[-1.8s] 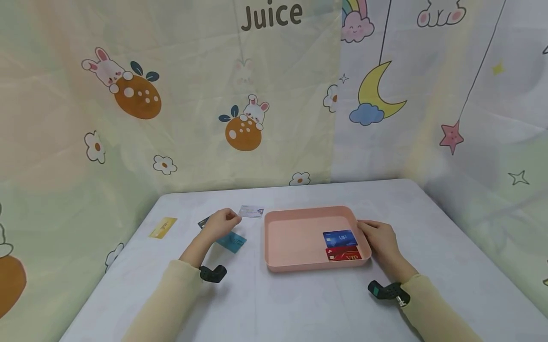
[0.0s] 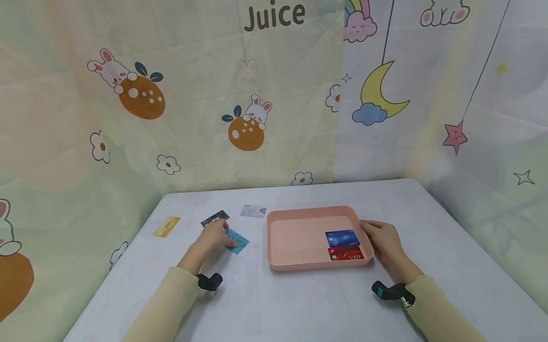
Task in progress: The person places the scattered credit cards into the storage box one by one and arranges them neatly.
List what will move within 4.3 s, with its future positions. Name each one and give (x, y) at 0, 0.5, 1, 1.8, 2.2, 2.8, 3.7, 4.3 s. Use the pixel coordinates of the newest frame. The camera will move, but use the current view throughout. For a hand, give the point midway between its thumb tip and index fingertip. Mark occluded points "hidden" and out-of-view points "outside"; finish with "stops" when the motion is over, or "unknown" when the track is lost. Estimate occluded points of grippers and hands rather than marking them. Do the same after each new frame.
teal VIP card: (235, 240) (234, 238) (233, 240) (233, 242) (236, 242) (240, 236) (243, 225) (252, 222)
left hand: (233, 238) (233, 238) (231, 237) (226, 233) (226, 232) (229, 229) (231, 221) (240, 218)

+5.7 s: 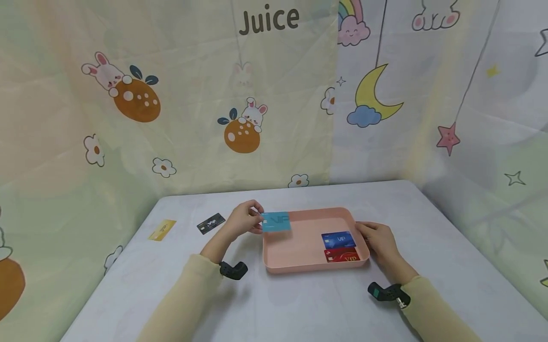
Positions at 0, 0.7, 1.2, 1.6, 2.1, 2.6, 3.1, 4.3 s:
teal VIP card: (276, 221) (290, 223) (300, 224) (305, 225) (317, 225) (328, 224) (332, 223) (337, 226)
left hand: (265, 216) (280, 217) (292, 219) (298, 220) (307, 221) (315, 221) (319, 219) (335, 227)

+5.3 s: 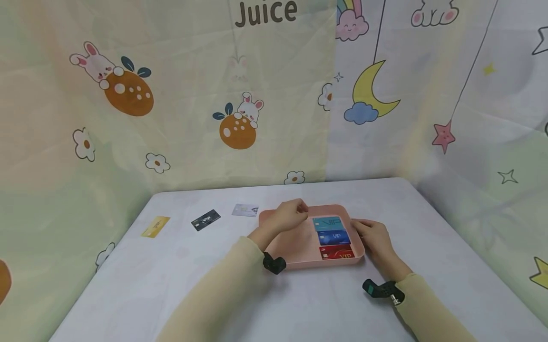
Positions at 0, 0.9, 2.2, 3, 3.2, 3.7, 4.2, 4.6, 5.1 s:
left hand: (310, 213) (267, 207) (204, 218) (158, 226) (150, 230) (148, 234) (148, 235) (149, 228) (145, 220)

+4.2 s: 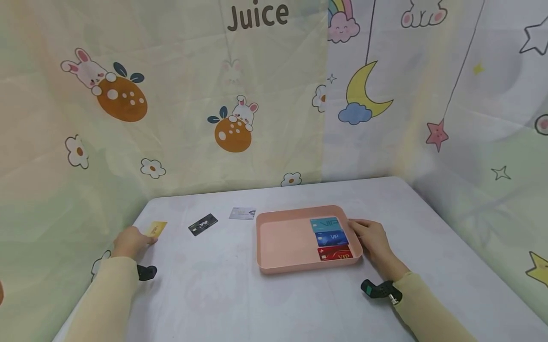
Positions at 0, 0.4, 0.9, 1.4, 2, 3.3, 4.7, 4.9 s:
gold VIP card: (155, 230) (158, 228) (159, 226) (160, 224) (173, 219) (196, 217) (227, 213) (231, 213)
left hand: (144, 241) (145, 234) (141, 226) (144, 221) (160, 215) (184, 213) (214, 210) (218, 210)

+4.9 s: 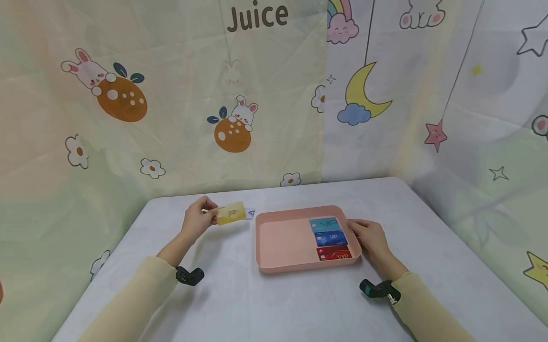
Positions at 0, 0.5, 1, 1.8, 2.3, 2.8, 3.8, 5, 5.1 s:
gold VIP card: (230, 213) (236, 215) (244, 216) (261, 221) (271, 224) (281, 228) (293, 240) (299, 254) (300, 254)
left hand: (217, 210) (222, 212) (229, 212) (247, 217) (257, 219) (267, 224) (279, 235) (286, 248) (286, 249)

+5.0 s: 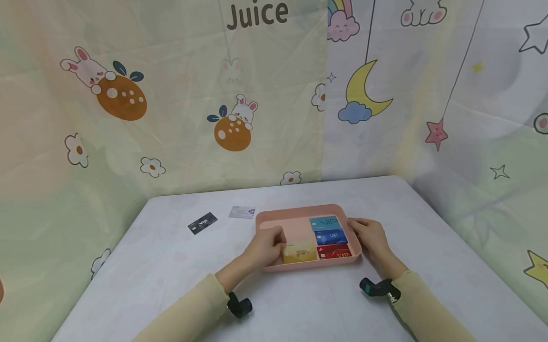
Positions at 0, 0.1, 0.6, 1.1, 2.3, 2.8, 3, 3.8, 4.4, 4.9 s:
left hand: (286, 247) (286, 248) (287, 253) (289, 251) (281, 236) (261, 226) (252, 224) (224, 221) (206, 222) (197, 225)

